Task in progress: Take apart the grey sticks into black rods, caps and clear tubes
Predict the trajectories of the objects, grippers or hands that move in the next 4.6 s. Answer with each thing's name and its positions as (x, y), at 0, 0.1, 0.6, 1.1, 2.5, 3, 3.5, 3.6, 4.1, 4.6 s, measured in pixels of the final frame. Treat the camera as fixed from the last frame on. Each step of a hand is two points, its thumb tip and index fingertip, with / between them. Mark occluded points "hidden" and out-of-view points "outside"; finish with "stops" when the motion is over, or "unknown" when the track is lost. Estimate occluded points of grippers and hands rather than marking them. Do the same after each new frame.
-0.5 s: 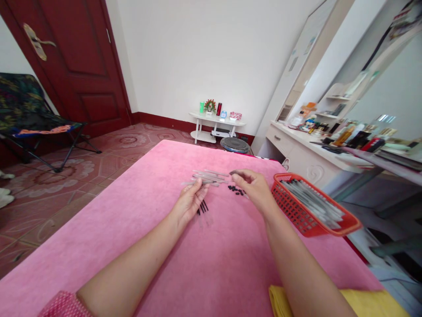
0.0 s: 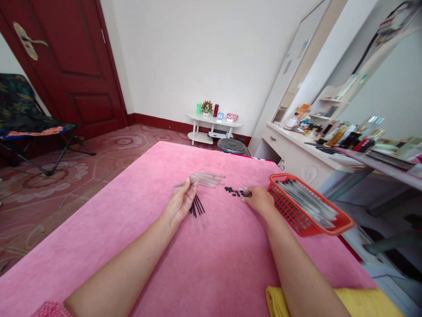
grey translucent pen tube: (189, 183) (189, 183) (192, 184) (192, 184) (194, 186) stops
small black cap: hidden hidden hidden (240, 188) (215, 190) (215, 189) (214, 190) hidden hidden hidden
left hand: (189, 181)/(189, 181) (191, 181)/(191, 181) (198, 183)/(199, 183) (197, 184)/(198, 183) (201, 186)/(202, 187) stops
right hand: (244, 199)/(246, 197) (245, 197)/(246, 197) (223, 196)/(220, 195) (240, 191)/(236, 190) (216, 193)/(214, 189) (217, 192)/(214, 191) (216, 189)/(215, 197) (216, 188)/(215, 197) (214, 190)/(215, 196) (214, 191)/(214, 197)

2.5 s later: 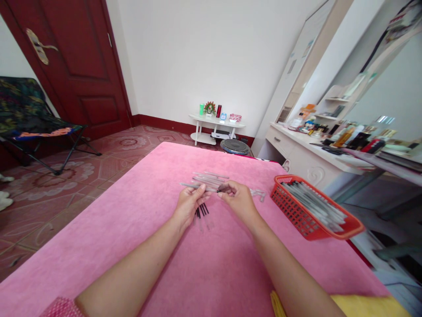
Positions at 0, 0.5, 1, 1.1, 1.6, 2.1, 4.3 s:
right hand: (220, 194)/(218, 190) (221, 193)/(218, 192) (220, 189)/(220, 198) (220, 189)/(220, 198) (219, 191)/(219, 197) (218, 192)/(218, 198) (239, 184)/(234, 182)

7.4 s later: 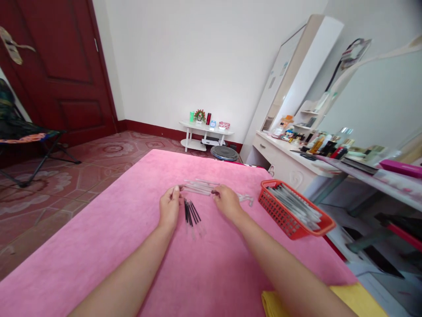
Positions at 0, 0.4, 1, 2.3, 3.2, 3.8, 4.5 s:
grey translucent pen tube: (196, 190) (195, 192) (187, 193) (187, 194) (188, 194) (188, 195) (183, 191)
folded yellow cloth: (336, 301) (336, 301) (336, 301) outside outside outside outside
left hand: (179, 188)/(183, 186) (183, 188)/(188, 189) (195, 195)/(197, 197) (195, 194)/(197, 197) (195, 194)/(197, 197) (195, 195)/(197, 197) (190, 191)/(193, 194)
right hand: (216, 196)/(213, 194) (209, 196)/(209, 193) (211, 211)/(211, 213) outside outside outside (229, 199)/(224, 196)

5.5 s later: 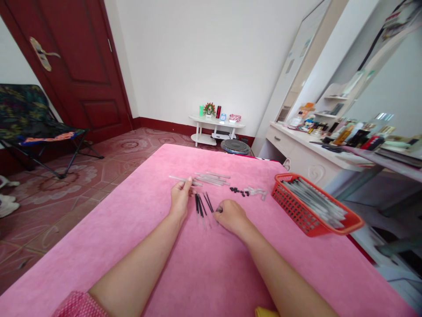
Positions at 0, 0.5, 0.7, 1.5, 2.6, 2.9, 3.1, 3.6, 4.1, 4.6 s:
grey translucent pen tube: (186, 180) (185, 180) (186, 180) (191, 182) (196, 186) (196, 185) (195, 185) (195, 184) (190, 183) (198, 184)
small black cap: hidden hidden hidden hidden hidden hidden hidden (240, 190) (228, 190) (222, 189)
left hand: (191, 179)/(194, 183) (187, 176)/(190, 180) (189, 176)/(193, 181) (195, 179)/(197, 183) (201, 184)/(203, 184) (201, 184)/(203, 184) (201, 184)/(203, 184) (201, 183)/(203, 184) (190, 182)/(191, 182) (202, 183)/(204, 183)
right hand: (218, 214)/(219, 218) (221, 212)/(224, 217) (220, 212)/(223, 217) (224, 211)/(229, 216) (243, 196)/(241, 193) (246, 197)/(242, 194) (245, 196)/(242, 194) (242, 192)/(238, 187) (229, 188)/(228, 190) (222, 192)/(224, 188)

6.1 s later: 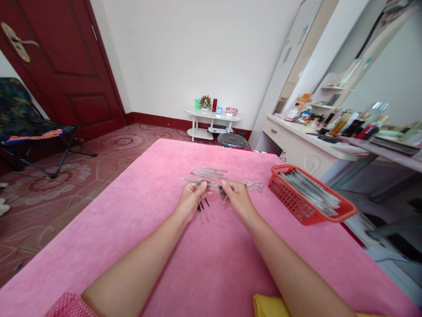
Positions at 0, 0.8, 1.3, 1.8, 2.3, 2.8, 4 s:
grey translucent pen tube: (202, 183) (201, 183) (202, 183) (207, 183) (214, 186) stops
clear pen cap: hidden hidden hidden (250, 185) (239, 175) (233, 180) (233, 183)
left hand: (208, 183)/(209, 182) (208, 184)/(210, 183) (208, 184)/(210, 182) (207, 181)/(214, 181) (213, 186)/(213, 195) (213, 185)/(218, 192) (217, 193)/(220, 188)
right hand: (221, 182)/(220, 192) (218, 184)/(220, 196) (226, 180)/(226, 193) (254, 191)/(250, 187) (241, 174)/(241, 173) (234, 178)/(233, 177) (234, 179)/(237, 191)

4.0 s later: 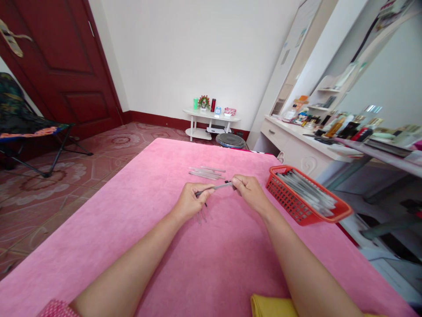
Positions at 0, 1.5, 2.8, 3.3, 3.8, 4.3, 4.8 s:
grey translucent pen tube: (214, 188) (291, 163) hidden hidden hidden hidden hidden
grey translucent pen tube: hidden hidden (200, 175) (202, 183) (183, 176) (176, 175) (183, 176)
black rod: (205, 202) (205, 202) (205, 202) (205, 202) (202, 199) (198, 190) (201, 193)
left hand: (215, 193)/(218, 188) (194, 178)/(199, 180) (187, 179)/(189, 174) (199, 186)/(205, 180) (186, 174)/(185, 176) (177, 175)/(175, 175) (183, 173)/(185, 173)
right hand: (232, 180)/(235, 191) (292, 167)/(291, 166) (211, 181)/(212, 177) (213, 185)/(213, 185) (209, 208)/(213, 209) (208, 203)/(207, 207) (211, 202)/(212, 206)

